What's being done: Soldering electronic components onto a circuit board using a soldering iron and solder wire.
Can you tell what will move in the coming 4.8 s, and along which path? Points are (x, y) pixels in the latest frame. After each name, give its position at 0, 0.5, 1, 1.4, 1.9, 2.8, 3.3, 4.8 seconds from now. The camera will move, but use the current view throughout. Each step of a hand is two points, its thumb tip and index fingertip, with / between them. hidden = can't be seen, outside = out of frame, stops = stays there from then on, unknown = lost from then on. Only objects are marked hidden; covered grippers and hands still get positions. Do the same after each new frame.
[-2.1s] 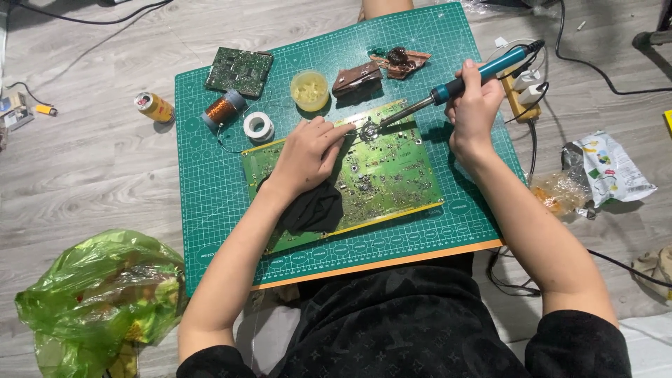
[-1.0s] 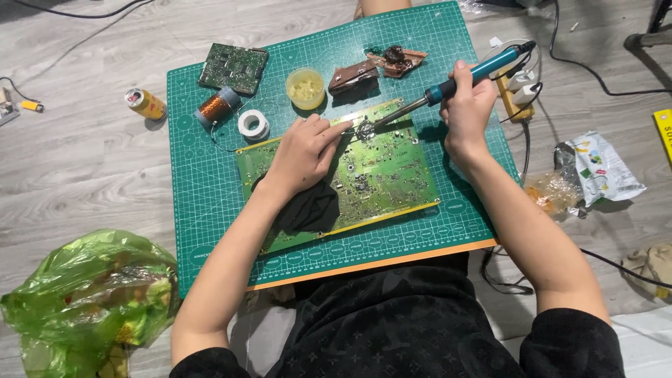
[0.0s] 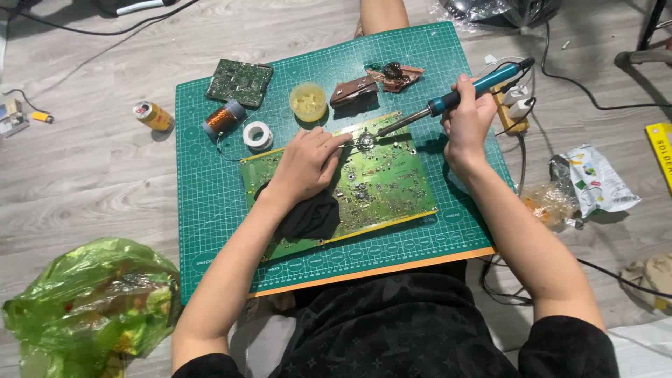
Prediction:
right hand: (467, 78)/(456, 89) (466, 75)/(456, 89) (471, 73)/(459, 87) (479, 76)/(463, 90) (483, 76)/(465, 90) (473, 75)/(460, 88) stops

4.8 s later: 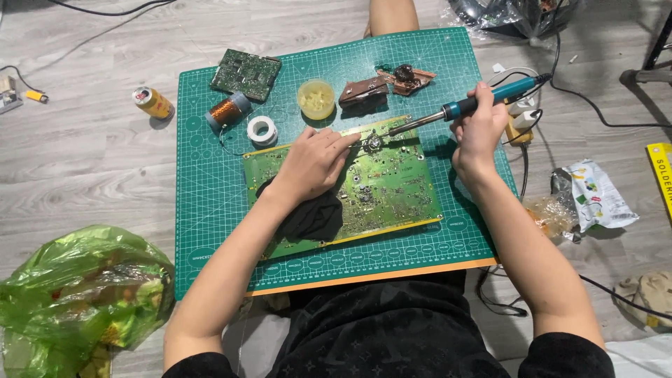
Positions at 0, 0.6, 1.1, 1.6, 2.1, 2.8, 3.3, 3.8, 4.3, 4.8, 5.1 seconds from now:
teal soldering iron: (462, 107) (463, 108) (461, 107) (490, 85) (457, 90) (461, 92) (453, 94) (455, 92) (456, 92) (448, 97) (449, 98)
left hand: (346, 149)/(358, 135) (346, 149)/(358, 135) (340, 145)/(355, 136) (339, 148)/(357, 137) (337, 146)/(350, 137) (337, 146)/(348, 139) (337, 149)/(350, 141) (340, 147)/(351, 135) (342, 148)/(345, 143) stops
right hand: (485, 84)/(470, 97) (486, 86)/(472, 99) (487, 83)/(471, 96) (521, 64)/(504, 76) (482, 67)/(467, 78) (489, 66)/(469, 78) (479, 68)/(460, 81) (479, 68)/(463, 80) (483, 69)/(465, 80) (467, 72)/(450, 84) (470, 72)/(452, 86)

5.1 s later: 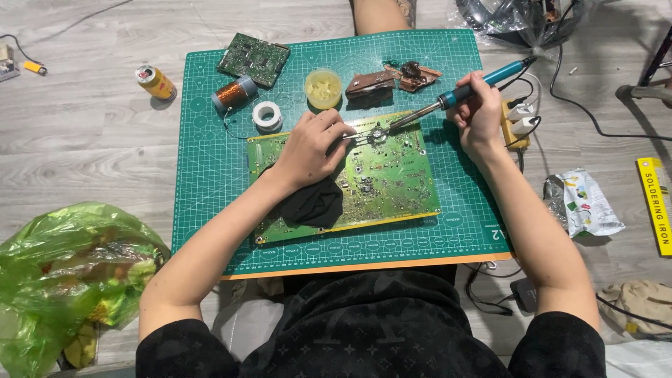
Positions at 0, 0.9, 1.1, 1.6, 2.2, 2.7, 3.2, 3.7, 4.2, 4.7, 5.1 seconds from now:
right hand: (478, 72)/(459, 85) (478, 72)/(460, 84) (473, 73)/(456, 85) (477, 72)/(464, 85) (467, 76)/(457, 88) (473, 74)/(460, 86) (470, 75)/(457, 86) (464, 76)/(452, 87) (472, 75)/(455, 86) stops

